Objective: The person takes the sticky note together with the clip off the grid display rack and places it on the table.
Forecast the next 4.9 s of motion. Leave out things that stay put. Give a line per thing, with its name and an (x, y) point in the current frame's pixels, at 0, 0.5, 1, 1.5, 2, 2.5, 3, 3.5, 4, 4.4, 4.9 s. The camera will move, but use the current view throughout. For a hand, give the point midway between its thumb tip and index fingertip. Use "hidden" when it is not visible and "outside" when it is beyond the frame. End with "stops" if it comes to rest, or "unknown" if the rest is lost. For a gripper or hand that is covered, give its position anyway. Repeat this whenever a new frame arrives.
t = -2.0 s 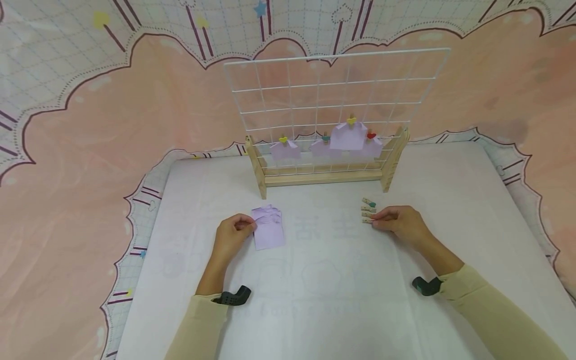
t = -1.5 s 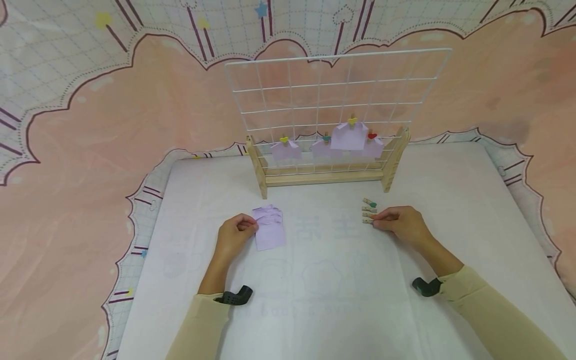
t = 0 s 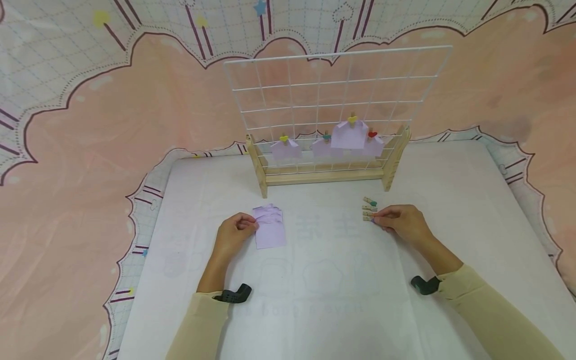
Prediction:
left hand: (250, 223) (249, 222) (248, 221) (246, 213) (255, 199) (266, 186) (277, 177) (284, 174) (289, 171) (292, 169) (301, 164)
right hand: (369, 219) (369, 219) (371, 217) (377, 209) (374, 197) (371, 185) (368, 178) (365, 171) (363, 163) (359, 154) (351, 141)

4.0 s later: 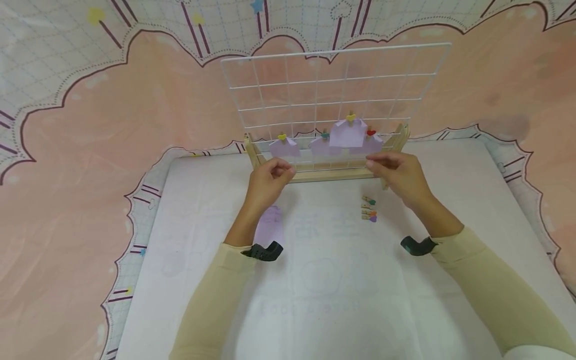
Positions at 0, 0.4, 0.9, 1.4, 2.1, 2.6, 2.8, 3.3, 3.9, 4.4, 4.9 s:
purple sticky note: (347, 134) (347, 134) (347, 134) (347, 134) (347, 134) (347, 134) (346, 134) (347, 135) (347, 140) (344, 147) (333, 152)
wooden clip with yellow decoration: (350, 117) (350, 117) (350, 117) (350, 117) (350, 117) (350, 113) (350, 114) (349, 117) (348, 121) (355, 118) (366, 123)
left hand: (287, 170) (291, 168) (299, 163) (311, 151) (322, 137) (328, 132) (330, 133) (332, 133) (330, 139) (326, 144) (311, 150)
right hand: (361, 161) (357, 153) (349, 140) (345, 124) (343, 113) (341, 112) (341, 114) (341, 117) (342, 119) (349, 115) (362, 124)

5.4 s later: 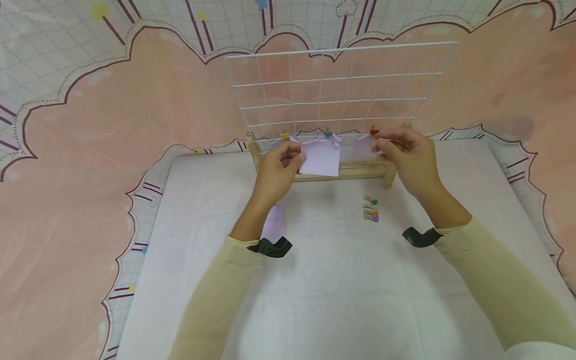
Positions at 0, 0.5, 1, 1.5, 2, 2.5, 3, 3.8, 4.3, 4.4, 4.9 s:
purple sticky note: (320, 158) (308, 164) (297, 170) (293, 187) (290, 198) (286, 205) (277, 220) (272, 237) stops
wooden clip with yellow decoration: (373, 143) (372, 161) (374, 173) (373, 187) (372, 202) (372, 209) (374, 214) (374, 224) stops
left hand: (299, 154) (286, 162) (277, 167) (274, 178) (270, 189) (264, 197) (256, 209) (252, 225) stops
right hand: (372, 140) (371, 157) (371, 173) (371, 187) (371, 202) (373, 211) (375, 217) (373, 224) stops

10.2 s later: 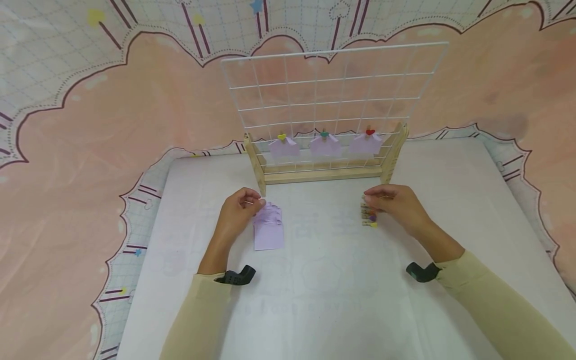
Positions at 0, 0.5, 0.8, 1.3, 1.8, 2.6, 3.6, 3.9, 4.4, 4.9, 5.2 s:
purple sticky note: (284, 148) (284, 148) (284, 148) (284, 148) (284, 148) (284, 148) (280, 150) (279, 150) (285, 158) (289, 171) (290, 176)
wooden clip with yellow decoration: (282, 137) (282, 137) (282, 137) (282, 137) (282, 137) (282, 137) (281, 137) (281, 138) (285, 137) (291, 144) (297, 153)
left hand: (256, 200) (262, 185) (265, 177) (268, 162) (267, 153) (267, 150) (268, 150) (267, 151) (266, 159) (268, 172) (269, 177)
right hand: (359, 197) (338, 184) (321, 178) (299, 160) (283, 146) (271, 134) (273, 137) (273, 138) (279, 135) (285, 143) (293, 150)

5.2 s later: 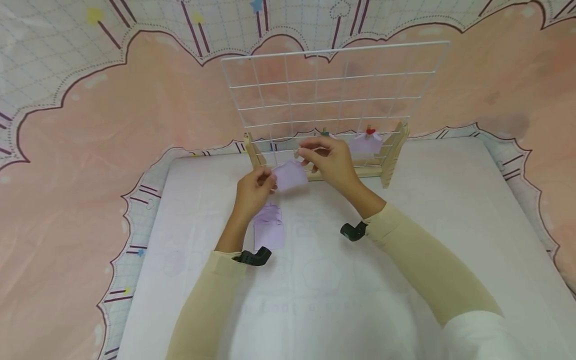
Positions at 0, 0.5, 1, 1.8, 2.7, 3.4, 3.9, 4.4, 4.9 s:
purple sticky note: (290, 176) (290, 180) (292, 186) (293, 195) (293, 204) (297, 207) stops
wooden clip with yellow decoration: (297, 152) (307, 162) (319, 170) (343, 183) (352, 190) (354, 194) (352, 194) stops
left hand: (269, 177) (270, 181) (272, 187) (272, 195) (274, 202) (277, 205) stops
right hand: (294, 149) (304, 159) (315, 171) (341, 184) (350, 193) (353, 196) stops

